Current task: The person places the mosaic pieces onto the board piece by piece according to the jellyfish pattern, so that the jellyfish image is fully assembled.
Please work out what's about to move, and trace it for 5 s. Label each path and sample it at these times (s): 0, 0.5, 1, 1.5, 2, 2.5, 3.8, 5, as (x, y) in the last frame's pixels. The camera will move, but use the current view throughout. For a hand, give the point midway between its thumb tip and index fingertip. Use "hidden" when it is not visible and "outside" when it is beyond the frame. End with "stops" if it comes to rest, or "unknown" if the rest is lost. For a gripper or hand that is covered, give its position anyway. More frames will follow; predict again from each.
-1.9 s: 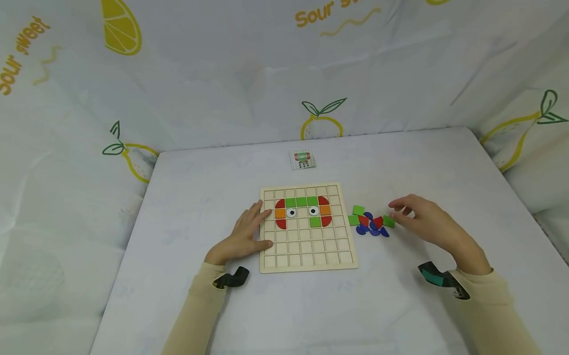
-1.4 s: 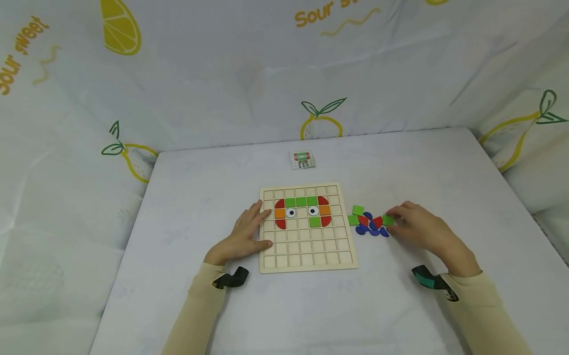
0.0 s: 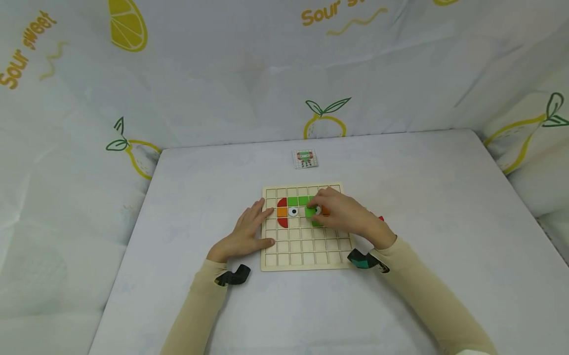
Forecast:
green square tile: (310, 212) (305, 222) stops
green square tile: (361, 210) (361, 210) (361, 210) (361, 210) (361, 210) hidden (361, 210) (325, 184)
right hand: (315, 217) (310, 224) (310, 224) (309, 222) (313, 216) (349, 193) (369, 213) (336, 187)

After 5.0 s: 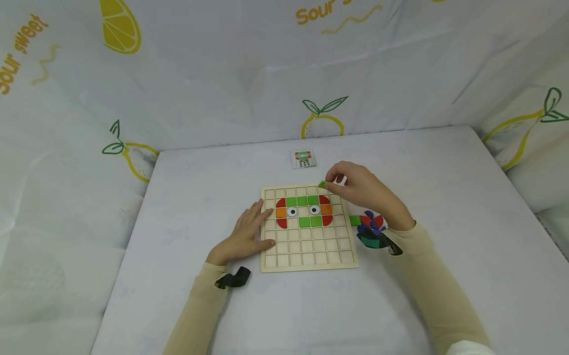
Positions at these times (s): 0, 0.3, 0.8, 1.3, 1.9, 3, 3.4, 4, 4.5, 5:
green square tile: (323, 184) (306, 195) (291, 212) (292, 219) stops
right hand: (334, 187) (316, 194) (298, 212) (297, 219) (299, 221) (341, 206) (369, 209) (375, 215) (369, 219) (365, 222)

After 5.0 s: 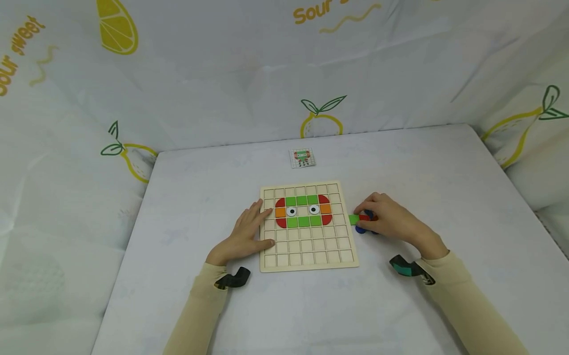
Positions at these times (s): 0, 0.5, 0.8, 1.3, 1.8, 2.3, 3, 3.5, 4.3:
green square tile: (354, 219) (354, 213) (343, 202) (315, 210) (312, 222) (307, 233) stops
right hand: (364, 222) (365, 217) (355, 204) (326, 212) (315, 222) (313, 232) (320, 222) (359, 207) (385, 220)

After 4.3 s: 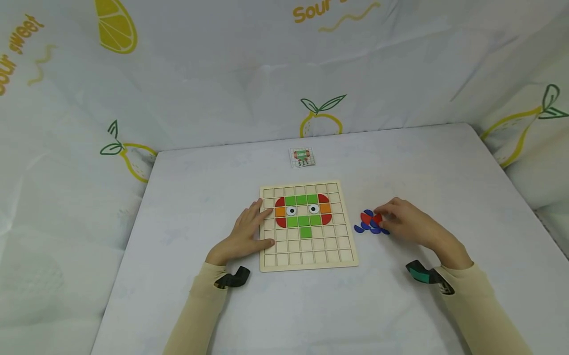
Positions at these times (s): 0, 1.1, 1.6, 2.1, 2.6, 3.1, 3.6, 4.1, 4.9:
red quarter-circle tile: (377, 218) (388, 194) (365, 187) (340, 199) (319, 222) (317, 231) stops
right hand: (385, 220) (390, 198) (370, 192) (345, 197) (325, 223) (321, 233) (317, 235) (335, 216) (371, 219)

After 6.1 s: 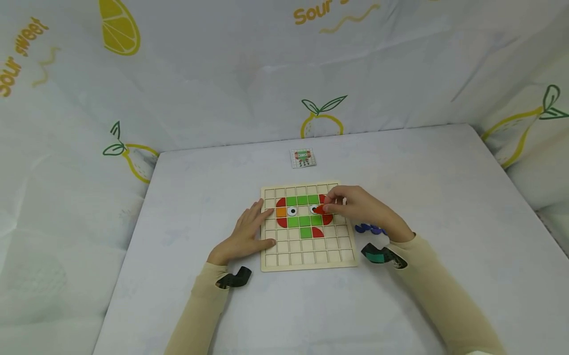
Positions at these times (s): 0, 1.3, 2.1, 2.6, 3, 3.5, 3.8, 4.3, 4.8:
red quarter-circle tile: (319, 209) (295, 233) (294, 233) (298, 227) stops
blue semicircle tile: (369, 211) (369, 211) (369, 211) (369, 211) (368, 210) (368, 210) (368, 210) (372, 206) (350, 200)
wooden grid mosaic board: (308, 225) (308, 225) (308, 225) (308, 225) (308, 225) (308, 225) (308, 223) (311, 213) (312, 210)
right hand: (333, 209) (303, 226) (304, 235) (329, 209) (362, 204) (377, 210) (376, 213) (379, 208) (356, 203)

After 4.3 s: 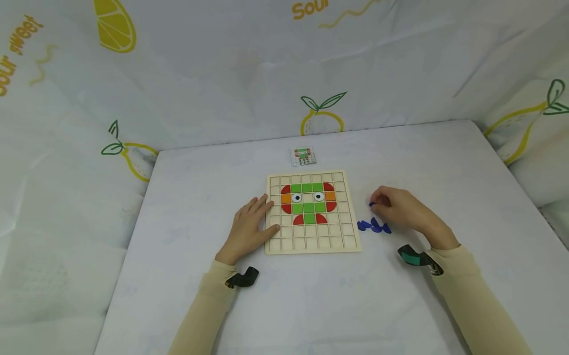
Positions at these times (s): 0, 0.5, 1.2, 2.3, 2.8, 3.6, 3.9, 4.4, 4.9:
blue semicircle tile: (373, 204) (351, 198) (324, 222) stops
blue semicircle tile: (374, 222) (374, 222) (374, 222) (374, 222) (374, 222) (374, 222) (375, 220) (376, 218) (360, 204)
right hand: (380, 206) (356, 201) (330, 222) (323, 222) (343, 208) (380, 220) (379, 223) (380, 223) (367, 208)

